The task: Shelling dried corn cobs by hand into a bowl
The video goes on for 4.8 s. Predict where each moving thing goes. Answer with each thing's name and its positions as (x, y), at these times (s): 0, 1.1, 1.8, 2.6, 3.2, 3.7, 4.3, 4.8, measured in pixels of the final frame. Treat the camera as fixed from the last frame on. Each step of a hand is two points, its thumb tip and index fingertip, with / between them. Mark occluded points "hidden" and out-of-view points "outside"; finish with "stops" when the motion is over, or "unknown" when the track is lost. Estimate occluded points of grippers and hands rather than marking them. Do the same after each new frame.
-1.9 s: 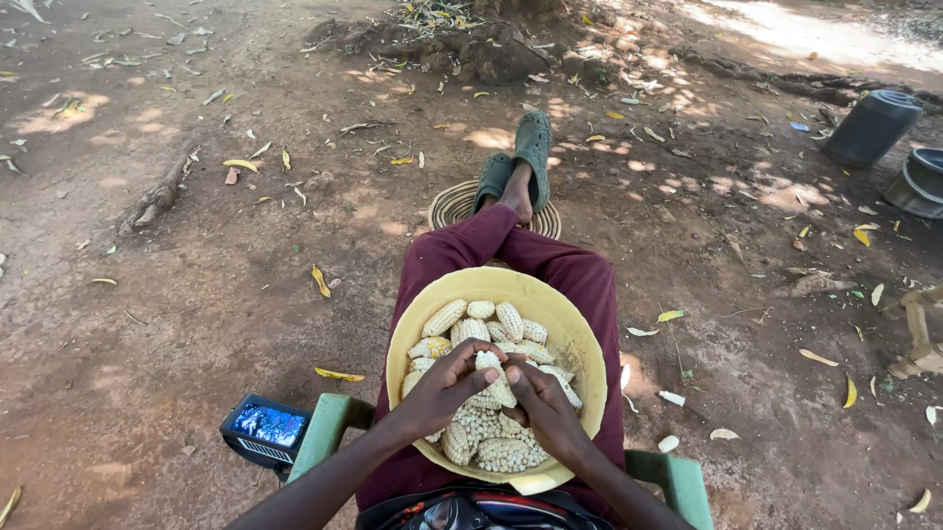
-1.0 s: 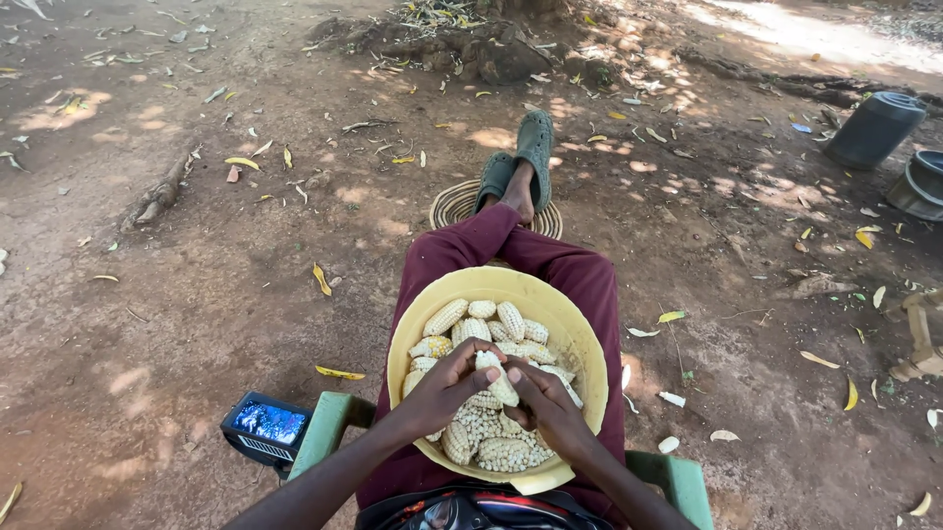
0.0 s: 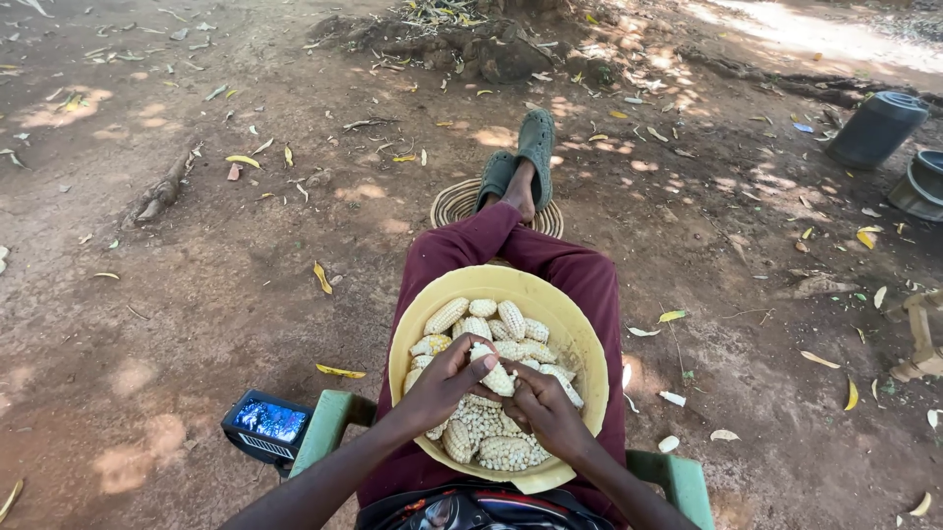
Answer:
small white corn cob: (492, 370) (493, 382) (491, 381) (494, 384) (470, 348) (480, 358) (483, 356) (474, 360)
left hand: (494, 356)/(495, 361) (503, 370)/(502, 376) (500, 367)/(499, 375) (504, 376)/(510, 371) (481, 343)/(480, 334) (492, 367)/(494, 351) (489, 362)/(499, 347) (495, 367)/(491, 349)
right hand: (512, 383)/(484, 360) (504, 381)/(497, 404) (509, 393)/(500, 407) (504, 386)/(515, 408) (500, 374)/(500, 382) stops

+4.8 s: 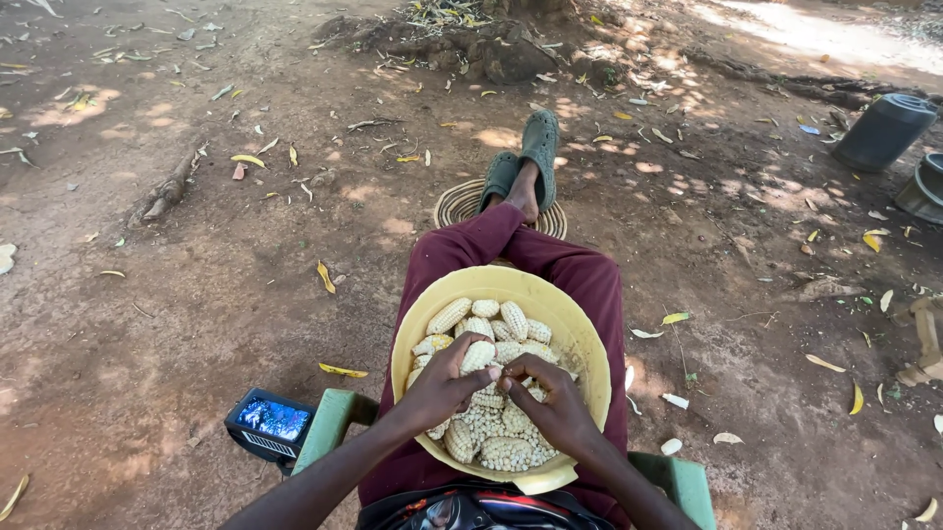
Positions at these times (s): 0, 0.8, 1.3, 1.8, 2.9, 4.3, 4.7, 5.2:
left hand: (499, 369)/(495, 351) (501, 371)/(494, 360) (489, 371)/(502, 365) (497, 371)/(497, 366) (503, 375)/(499, 378) (502, 381)/(501, 372) (492, 364)/(512, 361) (497, 369)/(493, 366)

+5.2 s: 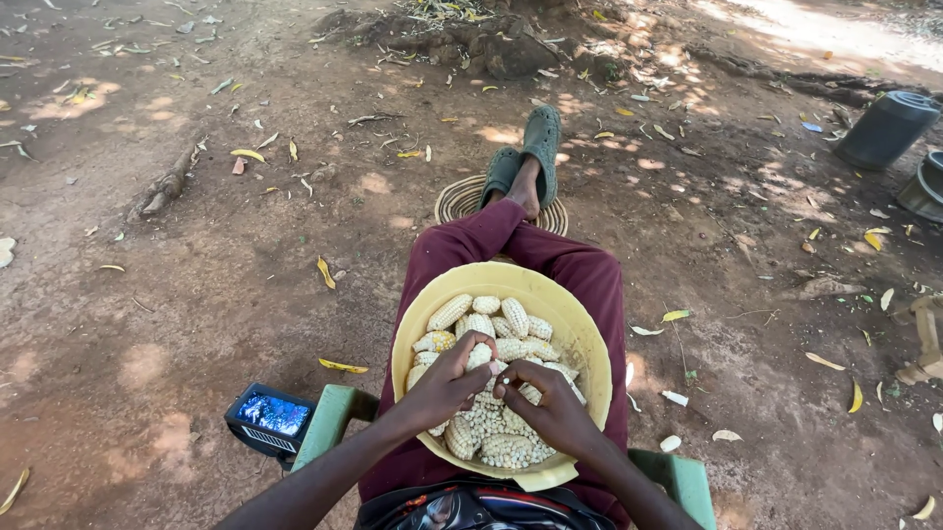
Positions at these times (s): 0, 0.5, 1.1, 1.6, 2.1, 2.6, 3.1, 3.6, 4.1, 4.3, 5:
small white corn cob: (479, 359) (484, 363) (484, 367) (487, 369) (485, 364) (482, 365) (483, 366) (485, 360) (480, 358) (481, 358) (503, 373)
right hand: (496, 387)/(501, 396) (494, 389)/(499, 397) (496, 393)/(495, 398) (497, 393)/(502, 400) (493, 393)/(499, 400) (494, 392)/(499, 399) (493, 394)/(496, 399) (492, 394)/(498, 402) (495, 389)/(496, 393) (497, 388)/(496, 377) (505, 384)/(497, 396)

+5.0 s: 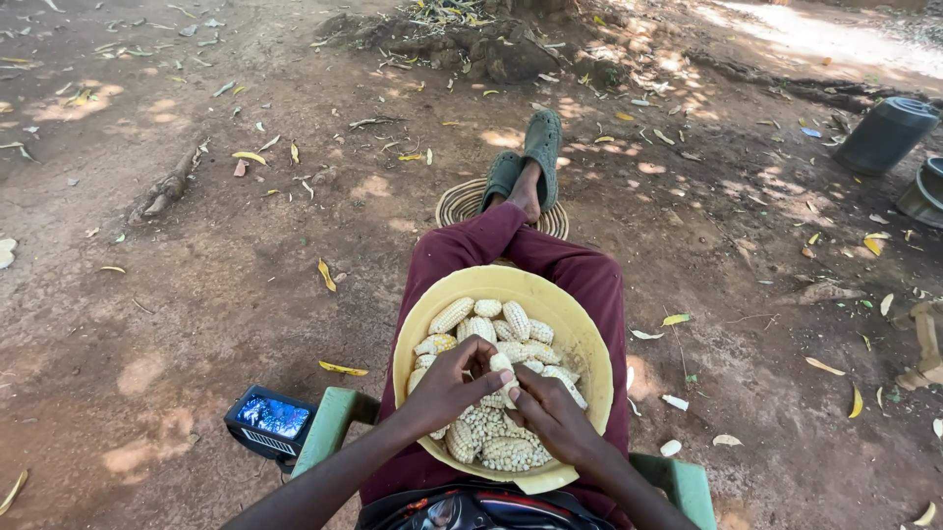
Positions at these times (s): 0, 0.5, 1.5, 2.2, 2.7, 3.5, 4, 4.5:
right hand: (506, 387)/(498, 399) (511, 392)/(503, 398) (511, 387)/(511, 399) (519, 383)/(497, 381) (520, 390)/(497, 372) (510, 382)/(507, 396) (514, 382)/(510, 401) (510, 382)/(518, 408)

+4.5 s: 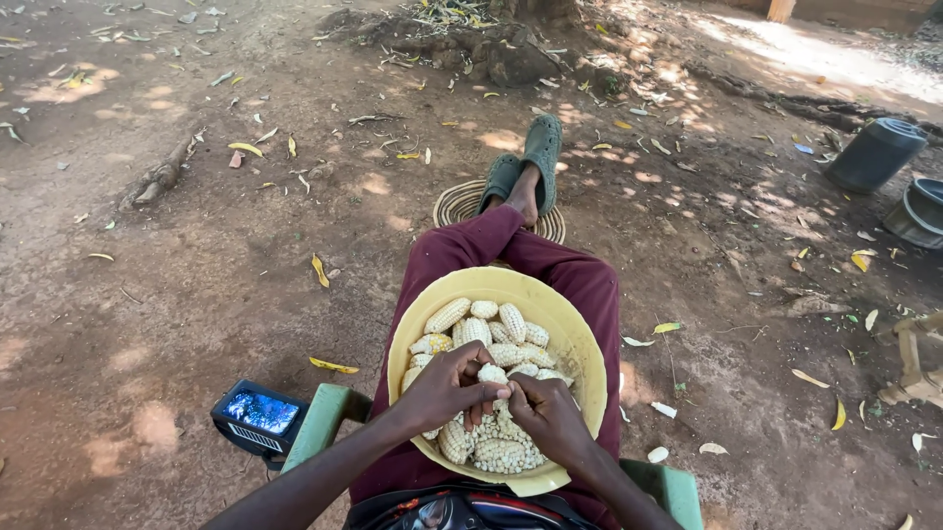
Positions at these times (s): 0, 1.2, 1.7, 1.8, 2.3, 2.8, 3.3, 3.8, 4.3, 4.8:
small white corn cob: (494, 383) (497, 377) (488, 358) (485, 358) (479, 371) (481, 373) (482, 372) (486, 373) (483, 374) (480, 379)
left hand: (508, 389)/(490, 376) (503, 375)/(499, 367) (485, 358)/(494, 331) (483, 354)/(490, 325) (491, 365)/(497, 360) (490, 376)/(502, 371) (497, 383)/(499, 374) (499, 376)/(500, 380) (500, 381)/(492, 380) (497, 384)/(492, 394)
right hand: (508, 384)/(515, 411) (511, 372)/(504, 400) (506, 381)/(499, 366) (508, 379)/(500, 365) (515, 374)/(506, 377) (512, 376)/(502, 378) stops

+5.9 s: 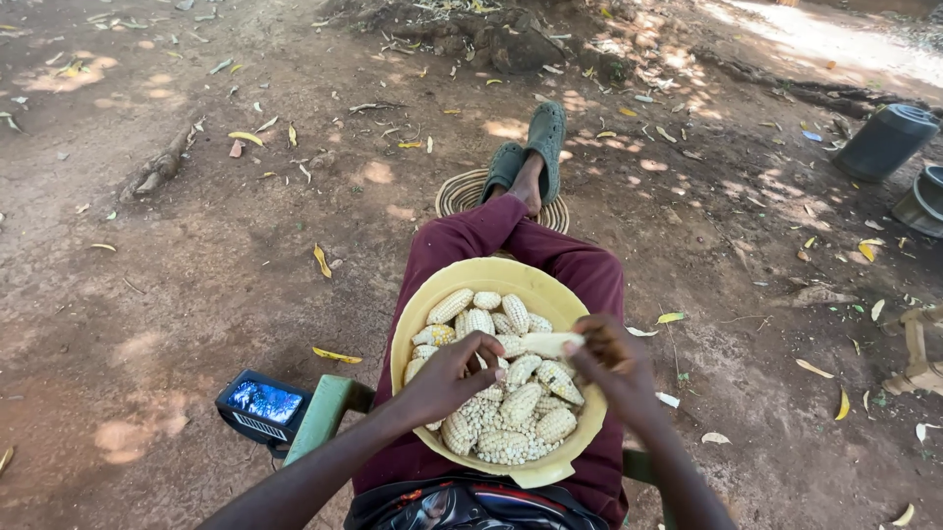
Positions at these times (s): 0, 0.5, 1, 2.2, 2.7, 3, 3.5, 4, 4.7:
small white corn cob: (548, 344) hidden hidden outside stops
plump white corn cob: hidden hidden hidden hidden (487, 327) (505, 324) (504, 359) (501, 365) (494, 362)
left hand: (499, 371)/(501, 353) (460, 361)/(462, 344) (458, 359)/(454, 344) (470, 327)/(510, 317) (477, 328)/(489, 316) (502, 337)/(497, 314) (505, 355)/(514, 343) (495, 356)/(514, 347) (510, 352)/(514, 366)
right hand: (570, 351)/(573, 339) (647, 328)/(648, 312) (488, 389)/(477, 371) (491, 450)/(483, 435) (520, 375)/(513, 363) (538, 354)/(536, 330) (523, 358)/(517, 354) (605, 361)/(601, 351) (527, 364)/(523, 352)

